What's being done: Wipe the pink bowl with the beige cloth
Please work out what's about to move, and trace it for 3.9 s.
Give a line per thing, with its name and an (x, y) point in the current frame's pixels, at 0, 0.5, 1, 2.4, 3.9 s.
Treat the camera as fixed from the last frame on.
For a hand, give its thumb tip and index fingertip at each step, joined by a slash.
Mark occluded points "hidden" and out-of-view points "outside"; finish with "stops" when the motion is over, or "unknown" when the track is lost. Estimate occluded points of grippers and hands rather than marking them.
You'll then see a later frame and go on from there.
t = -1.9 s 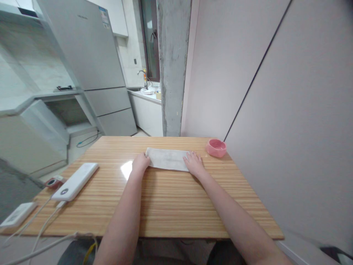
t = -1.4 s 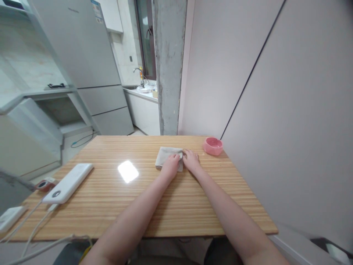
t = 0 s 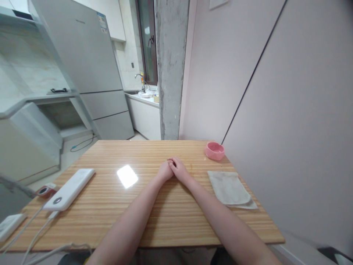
beige cloth: (231, 189) (231, 189) (231, 189) hidden (94, 194)
pink bowl: (215, 151) (215, 151) (207, 149) (114, 155) (114, 158)
left hand: (175, 166)/(177, 166) (179, 164)/(179, 165) (178, 164)/(179, 162) (123, 158)/(118, 152) (180, 160)/(183, 161)
right hand: (170, 161)/(167, 159) (181, 156)/(180, 150) (203, 155)/(205, 154) unknown

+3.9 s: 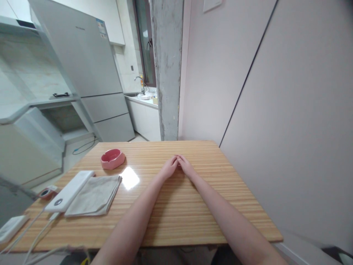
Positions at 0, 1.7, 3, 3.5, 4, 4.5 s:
beige cloth: (95, 195) (95, 195) (102, 196) (138, 190) (181, 157) (172, 160)
pink bowl: (113, 159) (113, 156) (170, 163) (170, 163) (170, 163) hidden
left hand: (179, 160)/(182, 162) (124, 157)/(119, 159) (99, 183)/(103, 181) (133, 179)/(129, 180) (164, 145)/(162, 147) unknown
right hand: (175, 158)/(174, 157) (181, 152)/(175, 157) (178, 155)/(175, 154) (180, 153)/(178, 151) (185, 151)/(183, 150) (171, 174)/(168, 169)

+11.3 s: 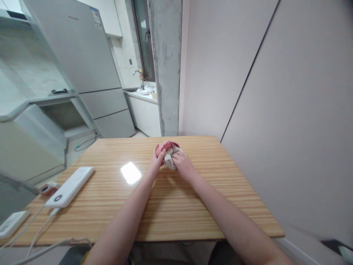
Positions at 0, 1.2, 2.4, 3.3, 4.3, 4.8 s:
pink bowl: (168, 149) (165, 150) (171, 150) (171, 149) (169, 160) (166, 154)
right hand: (169, 163)/(168, 163) (169, 163)/(166, 163) (173, 162)/(169, 162) (172, 163)/(167, 161) (182, 158)/(173, 149) (172, 163)/(168, 157)

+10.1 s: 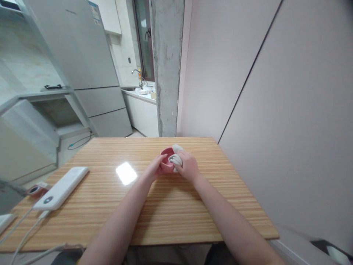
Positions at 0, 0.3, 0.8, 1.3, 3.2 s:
pink bowl: (168, 160) (166, 152) (166, 152) (168, 157) (173, 161)
left hand: (168, 153)/(170, 151) (161, 148)/(163, 147) (164, 150)/(163, 147) (163, 149)/(167, 148) (166, 151)/(171, 153)
right hand: (173, 162)/(172, 159) (169, 166)/(167, 161) (169, 167)/(165, 160) unknown

